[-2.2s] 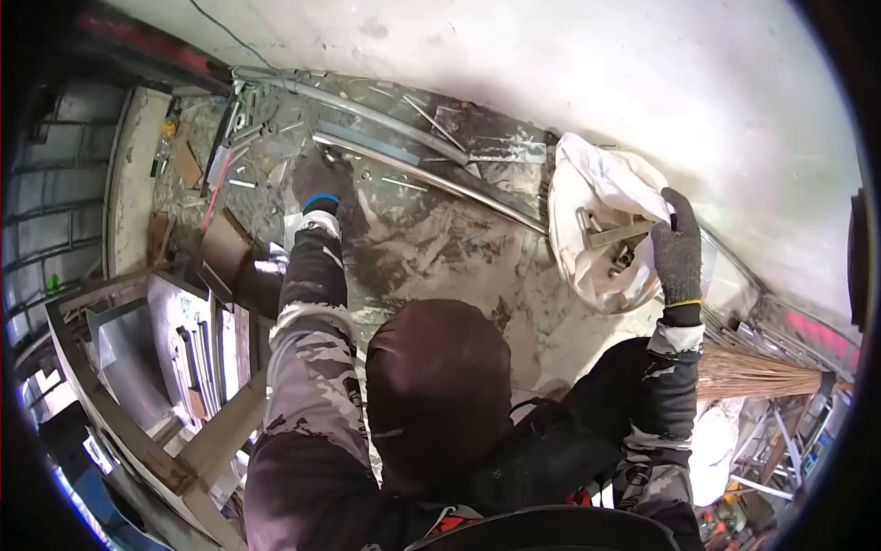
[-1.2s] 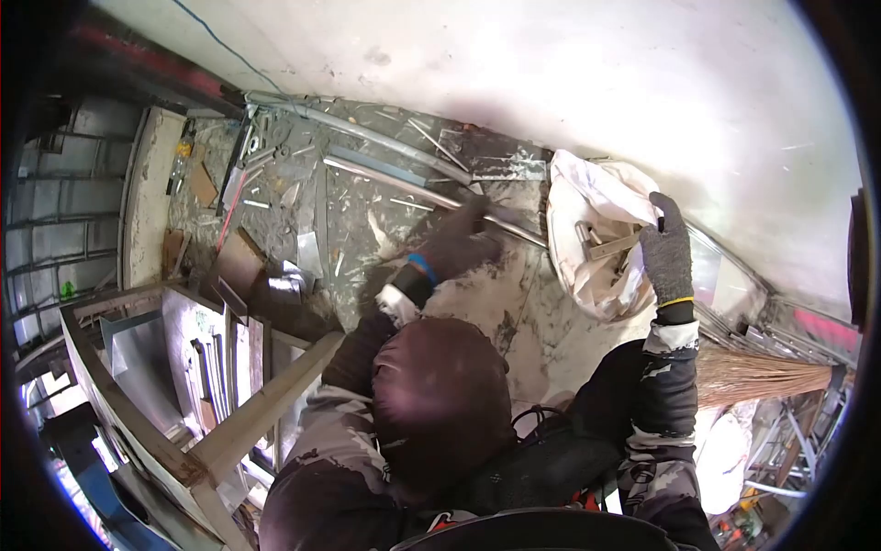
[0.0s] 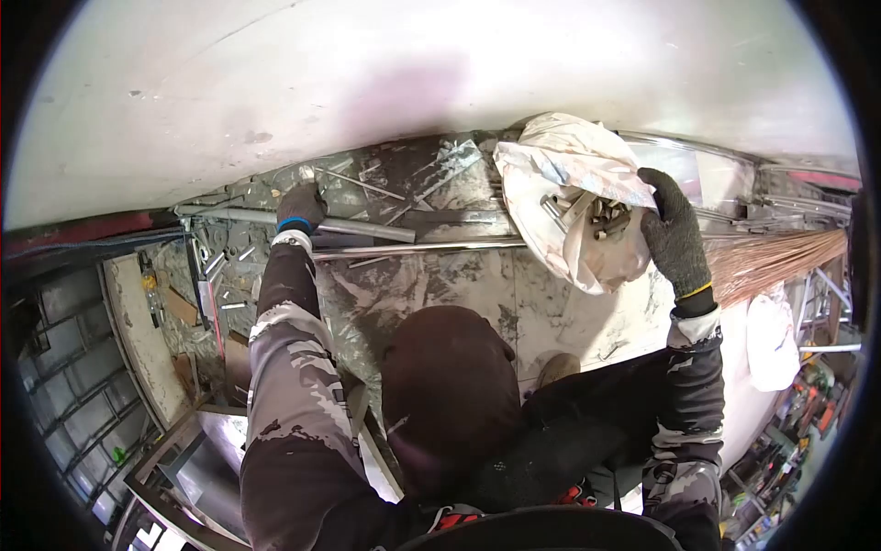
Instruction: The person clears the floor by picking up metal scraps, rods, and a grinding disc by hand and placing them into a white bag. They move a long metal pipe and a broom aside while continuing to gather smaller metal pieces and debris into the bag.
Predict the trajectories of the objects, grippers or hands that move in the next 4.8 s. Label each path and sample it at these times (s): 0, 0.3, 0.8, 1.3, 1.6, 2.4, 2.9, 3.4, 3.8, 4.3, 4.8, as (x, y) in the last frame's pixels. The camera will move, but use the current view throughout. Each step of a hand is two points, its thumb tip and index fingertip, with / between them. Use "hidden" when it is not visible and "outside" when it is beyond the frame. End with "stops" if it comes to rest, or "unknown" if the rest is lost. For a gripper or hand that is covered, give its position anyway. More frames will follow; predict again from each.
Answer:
long thick grey metal pipe: (319, 223) (319, 223) (319, 223) (319, 223) (319, 223) (371, 226) (297, 265) (350, 332) (255, 216) (295, 300) (317, 293)
left hand: (320, 201)/(315, 193) (320, 190)/(317, 186) (317, 202)/(305, 182) (478, 257)/(471, 216) (374, 223)/(377, 206) (449, 223)/(450, 196) (270, 263)/(242, 244) (389, 289)/(377, 280) (236, 220)/(215, 204) (349, 256)/(328, 250) (333, 256)/(325, 253)
right hand: (654, 217)/(644, 173) (643, 204)/(632, 164) (648, 180)/(643, 152) (622, 176)/(617, 147) (645, 194)/(638, 164) (549, 251)/(529, 204) (424, 316)/(394, 294) (606, 325)/(559, 300) (290, 259)/(288, 240) (633, 306)/(582, 261) (537, 323)/(467, 276)

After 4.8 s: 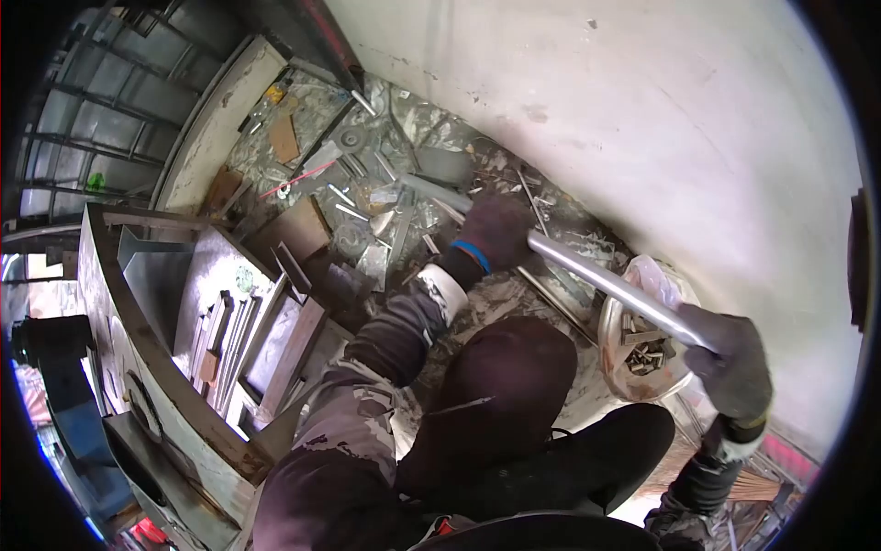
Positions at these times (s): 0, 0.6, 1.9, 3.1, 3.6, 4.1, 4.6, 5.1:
long thick grey metal pipe: (557, 252) (530, 256) (445, 110) (426, 107) (451, 109) (483, 136) (440, 114) (616, 228)
left hand: (525, 235)/(520, 229) (497, 238)/(497, 227) (471, 275)/(441, 236) (472, 273)/(443, 238) stops
right hand: (690, 351)/(684, 309) (663, 335)/(650, 302) (495, 150)/(489, 127) (470, 138)/(468, 121) (512, 155)/(508, 130) (570, 190)/(565, 157) (510, 149)/(501, 132) (725, 336)/(723, 295)

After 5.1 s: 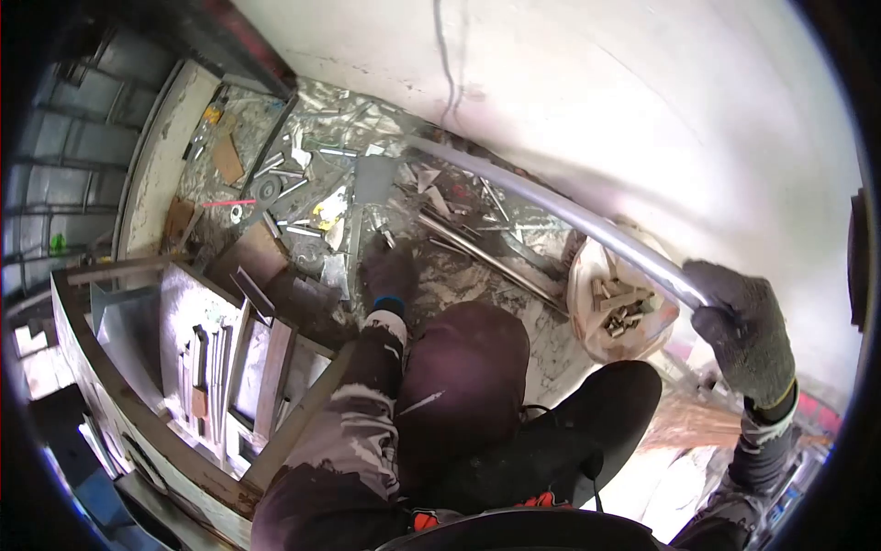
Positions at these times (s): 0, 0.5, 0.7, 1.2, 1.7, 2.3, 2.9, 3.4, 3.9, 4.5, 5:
white woven sack: (622, 296) (622, 296) (622, 296) (622, 296) (622, 296) (622, 296) (622, 296) (622, 296) (622, 296) (635, 298) (656, 325)
long thick grey metal pipe: (567, 211) (581, 265) (590, 313) (671, 390) (701, 425) (666, 412) (706, 363) (683, 365) hidden hidden hidden
left hand: (427, 267)/(402, 237) (536, 245)/(536, 224) (564, 316)/(561, 295) (634, 262)/(636, 254) (549, 201)/(535, 197) (503, 202)/(490, 196) (427, 255)/(412, 249) (420, 244)/(413, 239) (443, 265)/(429, 249) (501, 289)/(501, 280) (539, 225)/(547, 201)
right hand: (702, 313)/(696, 270) (682, 360)/(670, 321) (692, 429)/(692, 400) (702, 465)/(705, 461) (663, 522)/(664, 522) (618, 446)/(618, 443) (693, 340)/(694, 342) (650, 348)/(655, 345) (649, 345)/(651, 345) (695, 300)/(700, 287) (714, 344)/(718, 332)

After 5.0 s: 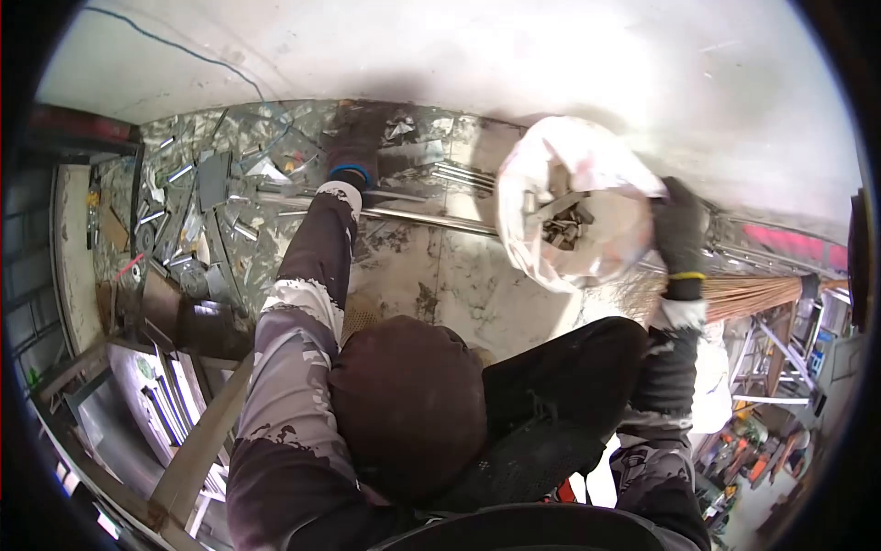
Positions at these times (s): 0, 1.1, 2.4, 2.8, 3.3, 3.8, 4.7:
white woven sack: (575, 202) (572, 208) (603, 245) (596, 244) (593, 235) (541, 211) (546, 209)
wide rectangular metal offcut: hidden (554, 222) (496, 203) stops
left hand: (378, 146)/(379, 117) (539, 217)/(546, 204) (531, 176)/(535, 156) (516, 139)/(514, 136) (367, 163)/(361, 153) (373, 237)/(367, 227) (379, 169)/(377, 160)
right hand: (659, 199)/(660, 182) (649, 222)/(654, 205) (679, 250)/(678, 246) (666, 247)/(669, 245) (652, 222)/(652, 220) (609, 177)/(607, 162) (613, 210)/(605, 172)

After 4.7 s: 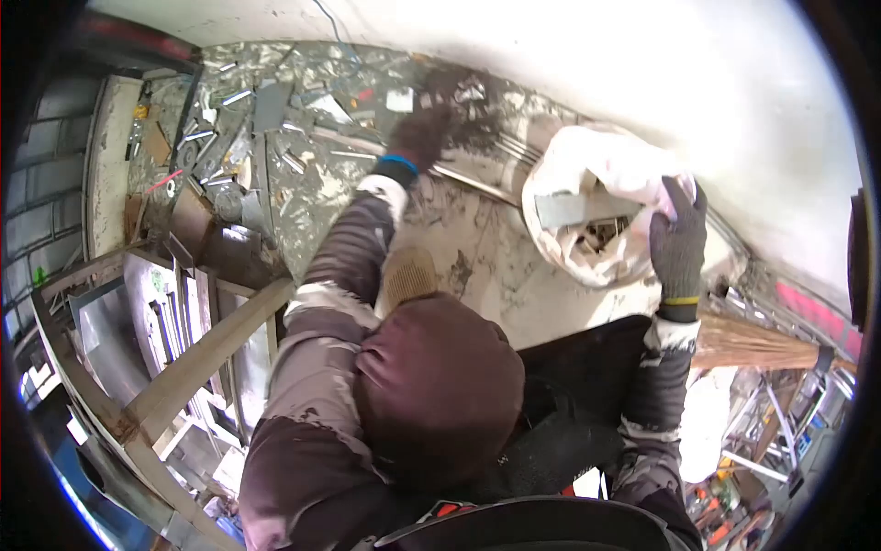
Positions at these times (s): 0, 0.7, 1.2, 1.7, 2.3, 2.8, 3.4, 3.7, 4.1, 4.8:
white woven sack: (602, 204) (556, 179) (552, 172) (561, 177) (571, 182) (575, 185) (572, 175) stops
square grey metal plate: (271, 106) (271, 106) (270, 95) (340, 252) hidden hidden (349, 277) stops
thin dark metal rod: hidden hidden hidden hidden hidden (443, 169) (422, 159) stops
left hand: (444, 126)/(444, 117) (317, 120)/(307, 105) (275, 112)/(259, 105) (337, 271)/(316, 240) (423, 160)/(420, 155) (410, 154)/(409, 148) (361, 96)/(361, 86) (318, 85)/(320, 78) (260, 93)/(262, 95) (339, 63)/(327, 64)
right hand: (670, 217)/(669, 176) (619, 190)/(626, 136) (611, 187)/(620, 130) (618, 170)/(628, 127) (641, 183)/(652, 145) (646, 203)/(656, 155) (647, 196)/(657, 147) (638, 192)/(650, 138) (649, 197)/(655, 141) (647, 204)/(655, 150)

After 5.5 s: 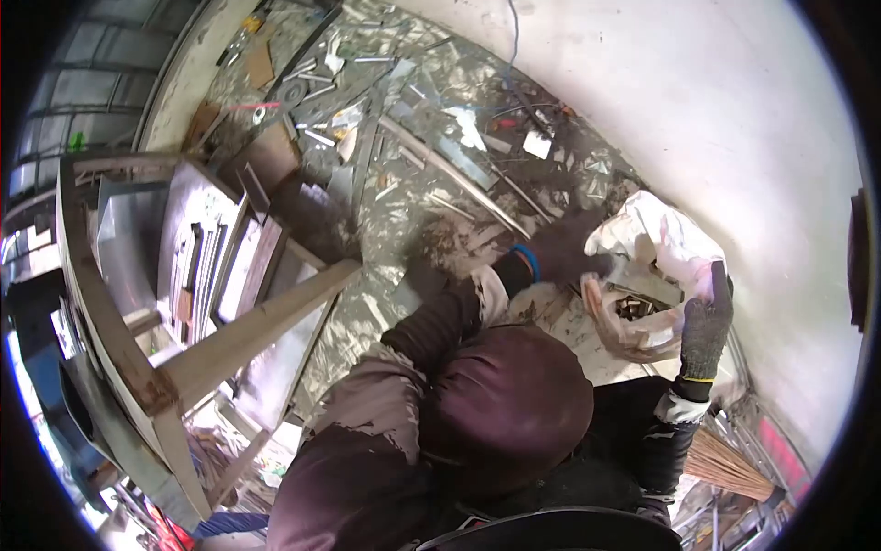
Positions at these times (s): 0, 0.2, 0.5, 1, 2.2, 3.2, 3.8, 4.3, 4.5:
white woven sack: (650, 275) (648, 275) (645, 271) (646, 275) (646, 277) (646, 283) (649, 284) (652, 290) (653, 293)
long flat metal strip: (368, 142) (368, 142) (368, 142) (368, 142) (375, 149) (478, 199) (510, 180) stops
brown grinding disc: hidden hidden hidden hidden (349, 185) (450, 234) (492, 263) stops
left hand: (586, 234)/(579, 206) (415, 140)/(408, 136) (371, 153)/(360, 148) (344, 195)/(330, 198) (372, 192)/(364, 192) (445, 244)/(436, 225) (453, 235)/(452, 220) (475, 260)/(464, 247) (491, 259)/(478, 246)
right hand: (700, 292)/(720, 261) (699, 301)/(719, 266) (693, 301)/(712, 260) (697, 312)/(716, 272) (693, 318)/(713, 275) (695, 319)/(713, 275) (694, 324)/(712, 284) stops

